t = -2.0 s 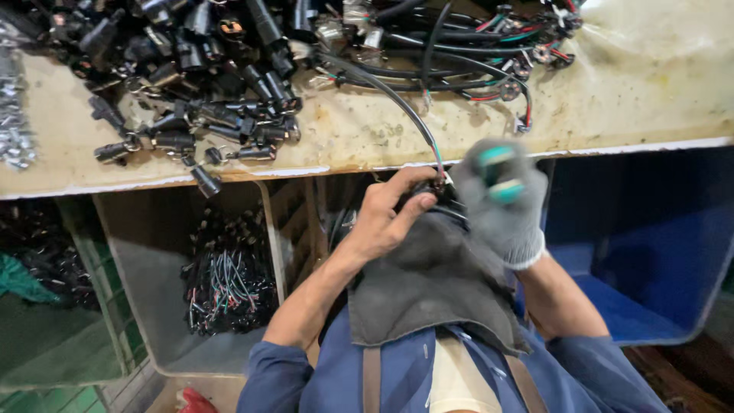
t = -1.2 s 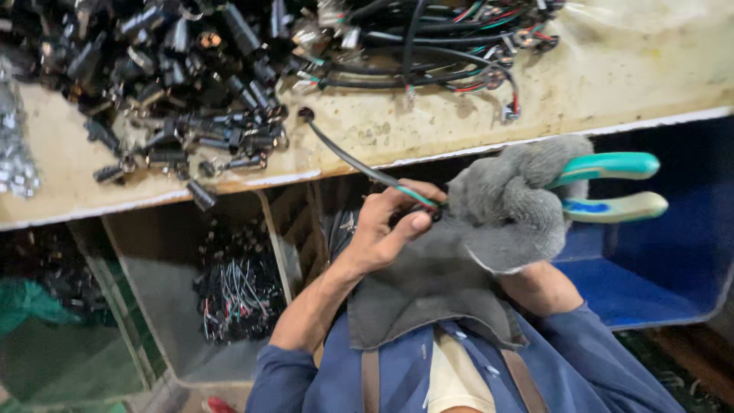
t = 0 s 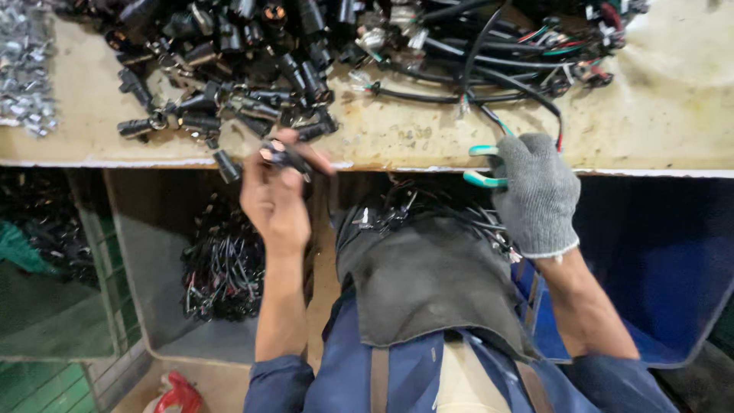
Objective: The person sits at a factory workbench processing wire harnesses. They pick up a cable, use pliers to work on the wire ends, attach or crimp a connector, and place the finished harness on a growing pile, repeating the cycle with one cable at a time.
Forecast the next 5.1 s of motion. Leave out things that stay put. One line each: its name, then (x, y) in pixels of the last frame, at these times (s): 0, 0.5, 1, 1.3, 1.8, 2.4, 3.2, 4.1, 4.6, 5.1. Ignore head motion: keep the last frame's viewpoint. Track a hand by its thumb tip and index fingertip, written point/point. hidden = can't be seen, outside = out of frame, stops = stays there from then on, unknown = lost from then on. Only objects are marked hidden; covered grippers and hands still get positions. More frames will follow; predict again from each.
teal-handled pliers: (495, 166) (512, 238) (625, 234) (553, 159) (556, 111) (539, 138) (493, 204) (509, 99) (499, 137) (542, 180)
black wire harness: (473, 94) (454, 141) (436, 141) (430, 133) (463, 217) hidden hidden hidden hidden hidden
black key switch: (287, 157) (434, 214) (440, 221) (426, 214) hidden hidden hidden hidden hidden hidden
black wire harness: (505, 78) (505, 78) (505, 78) (505, 78) (494, 63) (471, 85) (430, 120) (473, 228) hidden hidden
black key switch: (314, 128) (314, 128) (314, 128) (314, 128) (314, 128) (330, 185) (425, 208) hidden hidden hidden
black wire harness: hidden hidden hidden hidden hidden hidden hidden (432, 98) (428, 121) (451, 111)
black key switch: (227, 166) (227, 166) (227, 166) (227, 166) (227, 166) (227, 166) (227, 166) (227, 166) (219, 155) (421, 192)
left hand: (295, 168)/(290, 134) (441, 222)/(454, 203) (453, 232)/(461, 204) (433, 223)/(440, 195) (409, 232)/(415, 191) (360, 196)/(320, 167) (439, 225)/(441, 190) (403, 229)/(434, 198) (238, 148)/(213, 138) (418, 207)/(437, 181)
right hand: (498, 170)/(503, 157) (484, 220)/(486, 201) (515, 220)/(521, 208) (492, 165)/(502, 149) (537, 97)/(551, 87) (531, 139)/(550, 126) (455, 203)/(461, 206) (525, 80)/(528, 70) (495, 145)/(508, 128) (491, 180)/(501, 149)

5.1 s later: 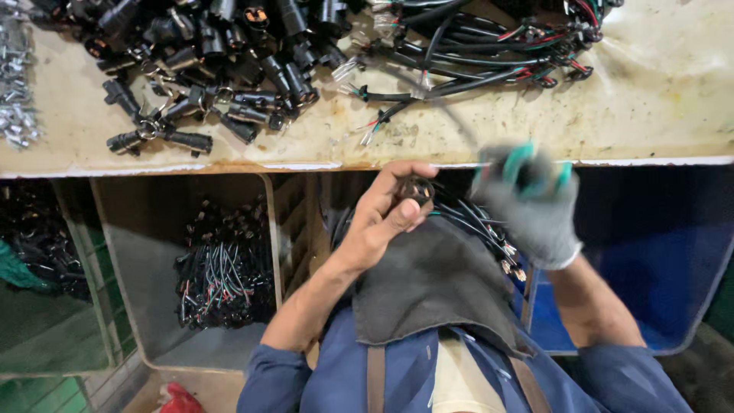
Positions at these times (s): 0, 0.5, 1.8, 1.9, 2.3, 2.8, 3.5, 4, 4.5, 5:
teal-handled pliers: (534, 174) (487, 199) (471, 241) (496, 191) (574, 209) (550, 67) (525, 155) (511, 132) (462, 246) (503, 208)
black wire harness: (442, 109) (383, 114) (383, 146) (391, 129) (387, 155) (470, 235) hidden hidden hidden hidden
black key switch: (415, 192) (419, 204) (418, 212) (421, 210) (431, 223) hidden hidden hidden hidden hidden
black wire harness: hidden hidden hidden hidden hidden hidden (472, 93) (459, 91) (426, 132) (437, 131)
black key switch: hidden hidden hidden hidden hidden hidden (318, 125) (414, 182) (425, 200) (433, 210)
left hand: (412, 206)/(430, 179) (425, 202)/(434, 192) (431, 208)/(439, 199) (434, 209)/(439, 196) (439, 228)/(447, 208) (417, 221)/(434, 188) (332, 147)/(322, 104) (415, 196)/(427, 182) (445, 213)/(446, 186) (450, 220)/(453, 193)
right hand: (484, 176)/(493, 145) (448, 198)/(447, 185) (450, 214)/(448, 200) (450, 205)/(452, 193) (533, 212)/(520, 223) (563, 60)/(574, 50) (528, 149)/(532, 136) (508, 144)/(533, 125) (453, 228)/(452, 215) (463, 209)/(472, 206)

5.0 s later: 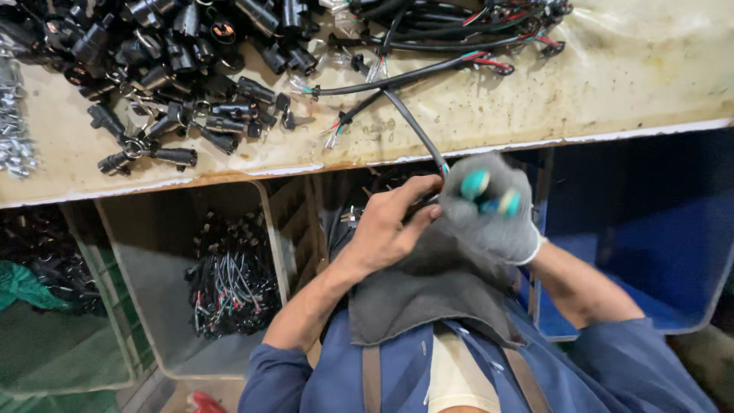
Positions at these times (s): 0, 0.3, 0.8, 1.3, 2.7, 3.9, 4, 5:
teal-handled pliers: (489, 196) (575, 198) (397, 61) (474, 144) (474, 194) (477, 81) (472, 94) (570, 158)
black wire harness: (415, 124) (411, 134) (449, 209) hidden hidden hidden hidden hidden
black key switch: (420, 204) (420, 216) (475, 297) hidden hidden hidden hidden hidden
black wire harness: hidden hidden (370, 115) (398, 121) (383, 169) hidden hidden hidden
black wire harness: (401, 78) (401, 78) (401, 78) (401, 78) (401, 78) (394, 86) (394, 87) (372, 153)
black key switch: hidden hidden hidden hidden hidden hidden (308, 3) (414, 206)
left hand: (438, 212)/(439, 185) (433, 226)/(438, 200) (465, 299)/(494, 242) (324, 121)/(340, 103) (419, 194)/(429, 182) unknown
right hand: (449, 201)/(457, 196) (500, 193)/(501, 198) (389, 82)/(392, 61) (478, 130)/(486, 121) (448, 190)/(448, 181) (467, 97)/(474, 62) (469, 98)/(479, 67) (488, 172)/(490, 160)

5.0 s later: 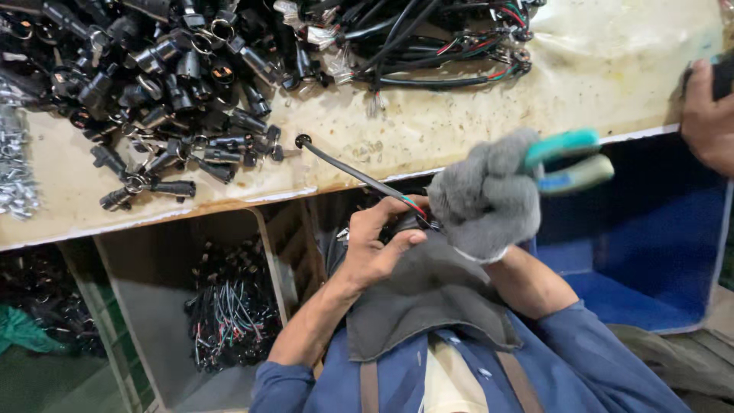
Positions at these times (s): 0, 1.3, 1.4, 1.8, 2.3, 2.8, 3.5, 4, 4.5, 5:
teal-handled pliers: (541, 170) (417, 147) (413, 176) (415, 145) (525, 124) (444, 185) (447, 155) (457, 153) (459, 233) (447, 204)
bundle of black wire harnesses: hidden (364, 27) (387, 83) (395, 53) (405, 28) (410, 30) (413, 42) stops
black wire harness: hidden hidden hidden hidden hidden (442, 118) (449, 89) (459, 88) (423, 117) (424, 117)
black key switch: hidden hidden hidden hidden hidden hidden hidden (342, 143) (403, 211) (407, 216)
left hand: (429, 236)/(424, 201) (394, 80)/outside (405, 127)/(415, 38) (414, 101)/(438, 26) (421, 81)/outside (407, 89)/(448, 1) (257, 61)/(263, 41) (355, 154)/(347, 128) (417, 219)/(418, 188) (425, 222)/(419, 188)
right hand: (468, 187)/(469, 176) (430, 144)/(429, 128) (426, 156)/(424, 142) (417, 147)/(426, 124) (514, 106)/(513, 82) (452, 168)/(447, 151) (457, 157)/(459, 138) (459, 150)/(465, 130) (431, 217)/(431, 203) (434, 192)/(436, 183)

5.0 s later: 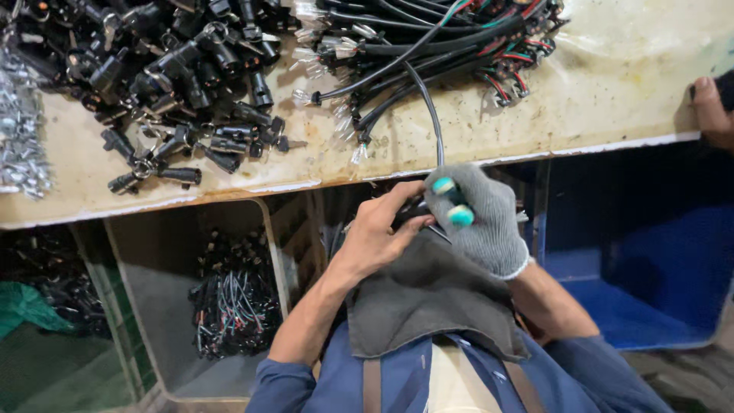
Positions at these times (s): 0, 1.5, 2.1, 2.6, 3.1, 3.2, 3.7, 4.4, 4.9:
teal-handled pliers: (452, 202) (415, 101) (437, 8) (433, 144) (503, 210) (431, 231) (468, 168) (537, 176) outside
black wire harness: (431, 112) (428, 177) (443, 222) hidden hidden hidden hidden hidden hidden
black key switch: (411, 212) (421, 261) hidden hidden hidden hidden hidden hidden hidden
black wire harness: (396, 62) (396, 62) (367, 47) (369, 115) (382, 137) (358, 149) (355, 150) (365, 168) (449, 230)
black key switch: hidden hidden hidden (255, 5) (412, 202) (402, 212) (417, 205) (409, 220) hidden
left hand: (428, 219)/(424, 184) (455, 294)/(465, 245) (382, 198)/(383, 175) (285, 13)/(257, 2) (422, 210)/(430, 187) (427, 214)/(430, 187) (428, 217)/(427, 188) (430, 234)/(427, 197) (391, 240)/(382, 214)
right hand: (439, 189)/(441, 180) (414, 100)/(424, 81) (438, 11)/outside (447, 147)/(446, 117) (452, 187)/(455, 170) (431, 204)/(431, 184) (438, 186)/(437, 168) (496, 177)/(497, 180) outside

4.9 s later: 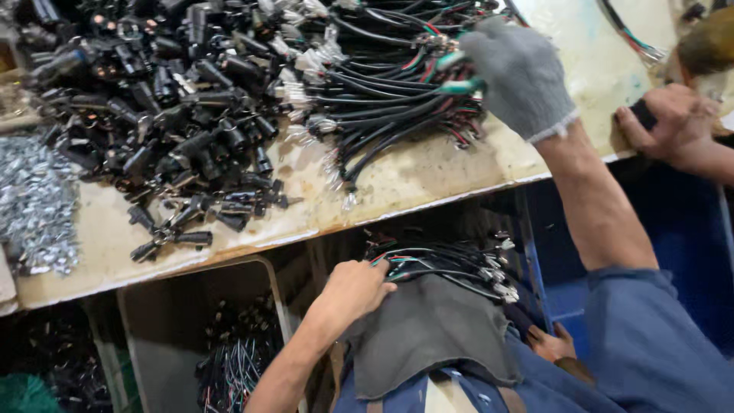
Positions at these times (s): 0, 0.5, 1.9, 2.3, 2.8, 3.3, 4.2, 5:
teal-handled pliers: (461, 73) (455, 182) (447, 224) (497, 217) (431, 83) (442, 181) (439, 190) (440, 127)
black wire harness: hidden (382, 168) (350, 206) (356, 214) (442, 266) hidden hidden hidden
black wire harness: hidden hidden hidden hidden hidden (378, 149) (385, 131) (392, 87)
left hand: (390, 288)/(379, 264) (275, 107)/(277, 85) (405, 245)/(404, 230) (409, 257)/(406, 236) (402, 284)/(392, 260) (242, 147)/(252, 122) (352, 241)/(352, 235) (379, 273)/(358, 238)
right hand: (480, 66)/(469, 53) (470, 188)/(451, 172) (413, 248)/(416, 241) (453, 229)/(464, 233) (461, 76)/(451, 63) (459, 184)/(444, 171) (433, 191)/(437, 171) (450, 113)/(446, 104)

